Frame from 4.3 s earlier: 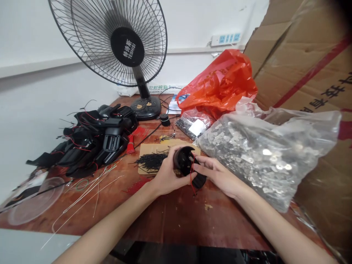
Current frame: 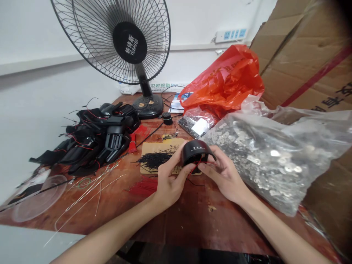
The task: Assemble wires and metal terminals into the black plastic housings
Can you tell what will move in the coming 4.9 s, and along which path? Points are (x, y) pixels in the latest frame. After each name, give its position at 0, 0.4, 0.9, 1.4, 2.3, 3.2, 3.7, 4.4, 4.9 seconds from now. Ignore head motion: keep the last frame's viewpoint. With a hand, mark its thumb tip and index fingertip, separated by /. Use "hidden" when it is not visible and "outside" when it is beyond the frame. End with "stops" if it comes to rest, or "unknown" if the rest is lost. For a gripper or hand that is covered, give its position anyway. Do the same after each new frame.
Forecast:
black plastic housing with wires: (197, 154) (197, 154) (199, 157) (204, 160) (206, 160) (204, 157) (202, 156) (195, 157) (196, 156)
left hand: (189, 171)/(185, 144) (189, 171)/(185, 146) (190, 174)/(191, 153) (190, 178)/(190, 147) (188, 176)/(191, 145) (189, 176)/(193, 150) (190, 171)/(192, 147) (191, 162)/(194, 152) (193, 162)/(193, 152)
right hand: (202, 166)/(198, 154) (202, 167)/(200, 154) (203, 169)/(200, 150) (200, 172)/(199, 152) (198, 176)/(198, 152) (198, 171)/(196, 158) (196, 168)/(196, 153) (198, 169)/(192, 151) (198, 163)/(192, 149)

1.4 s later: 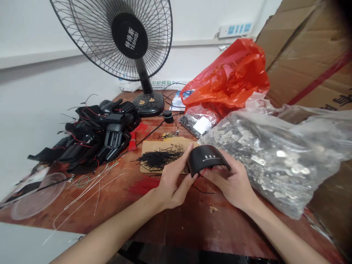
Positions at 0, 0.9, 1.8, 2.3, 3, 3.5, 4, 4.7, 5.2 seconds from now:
black plastic housing with wires: (207, 160) (208, 160) (207, 156) (204, 155) (197, 157) stops
left hand: (191, 178)/(192, 146) (190, 176)/(193, 144) (191, 177)/(195, 149) (191, 172)/(194, 147) (193, 161)/(196, 152) (194, 162)/(194, 152) (192, 163)/(191, 152) (196, 159)/(192, 147) (194, 160)/(192, 147)
right hand: (202, 173)/(202, 152) (199, 176)/(200, 152) (200, 172)/(198, 157) (198, 169)/(198, 152) (200, 169)/(194, 150) (200, 163)/(194, 148) (200, 164)/(193, 151) (201, 163)/(193, 146) (202, 164)/(195, 146)

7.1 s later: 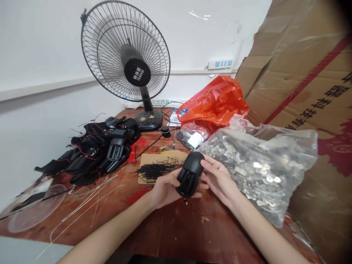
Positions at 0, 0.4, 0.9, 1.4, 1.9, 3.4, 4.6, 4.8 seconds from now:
black plastic housing with wires: (190, 175) (190, 166) (186, 166) (187, 163) (190, 164) (193, 180) (187, 169) (189, 171)
left hand: (179, 186)/(200, 173) (187, 172)/(187, 163) (177, 161)/(177, 157) (184, 166)/(184, 157) (179, 166)/(182, 155) (194, 196)/(183, 177) (183, 175)/(183, 159) (184, 177)/(185, 160)
right hand: (202, 162)/(197, 154) (208, 158)/(203, 156) (195, 175)/(192, 160) (190, 182)/(186, 169) (196, 172)/(188, 170) (192, 196)/(189, 186) (195, 172)/(190, 157) (194, 173)/(188, 161)

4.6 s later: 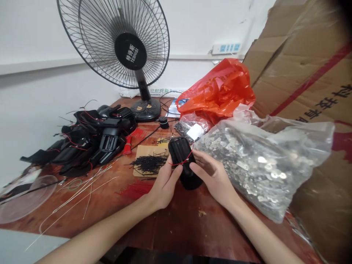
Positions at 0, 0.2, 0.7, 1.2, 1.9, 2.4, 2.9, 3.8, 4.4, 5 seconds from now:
black plastic housing with wires: (185, 162) (187, 165) (186, 168) (187, 168) (187, 168) (185, 167) (183, 166) (184, 172) (184, 173) (181, 173)
left hand: (180, 168)/(181, 152) (181, 171)/(182, 153) (180, 175)/(181, 157) (183, 177)/(180, 160) (183, 176)/(181, 159) (184, 174)/(184, 154) (182, 164)/(184, 152) (184, 175)/(181, 155) (184, 177)/(180, 157) (178, 177)/(178, 153)
right hand: (193, 166)/(189, 150) (192, 167)/(186, 154) (190, 169)/(184, 157) (191, 170)/(185, 162) (191, 171)/(185, 159) (192, 169)/(188, 156) (190, 170)/(185, 154) (191, 169)/(187, 156) (190, 170)/(186, 156) (185, 178)/(183, 158)

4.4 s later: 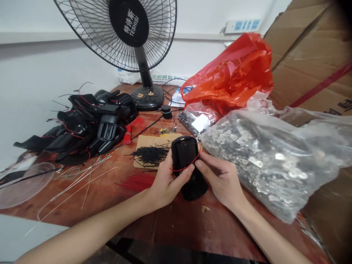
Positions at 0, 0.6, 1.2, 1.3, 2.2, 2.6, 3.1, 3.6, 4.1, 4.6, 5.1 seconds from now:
black plastic housing with wires: (189, 166) (185, 167) (187, 167) (187, 167) (187, 167) (187, 167) (188, 169) (188, 168) (181, 153) (186, 149) (189, 149)
left hand: (188, 171)/(183, 149) (182, 171)/(182, 145) (186, 173)/(185, 151) (185, 173)/(185, 150) (186, 170)/(185, 148) (181, 165)/(182, 147) (183, 166)/(183, 151) (184, 164)/(183, 147) (175, 147)/(175, 140) (168, 141)/(174, 141) (177, 145)/(178, 144)
right hand: (196, 165)/(192, 149) (189, 173)/(188, 150) (192, 172)/(187, 150) (191, 172)/(186, 149) (192, 168)/(186, 151) (190, 169)/(186, 149) (191, 170)/(183, 154) (191, 167)/(184, 157) (182, 185)/(188, 146) (196, 165)/(190, 155) (213, 141)/(194, 146)

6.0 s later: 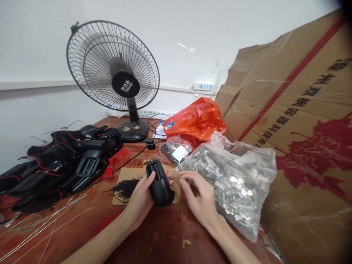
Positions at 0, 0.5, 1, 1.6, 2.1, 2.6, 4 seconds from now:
black plastic housing with wires: (159, 183) (161, 188) (160, 186) (161, 190) (162, 189) (161, 189) (164, 192)
left hand: (158, 173)/(163, 171) (162, 175)/(167, 175) (165, 177)/(167, 180) (164, 176)/(167, 179) (165, 176)/(169, 181) (163, 175)/(168, 179) (168, 180)/(170, 183)
right hand: (183, 185)/(180, 180) (232, 142)/(230, 143) (229, 148)/(222, 148) (228, 149)/(225, 151) (230, 149)/(226, 150) (228, 146)/(228, 150) (230, 150)/(226, 152)

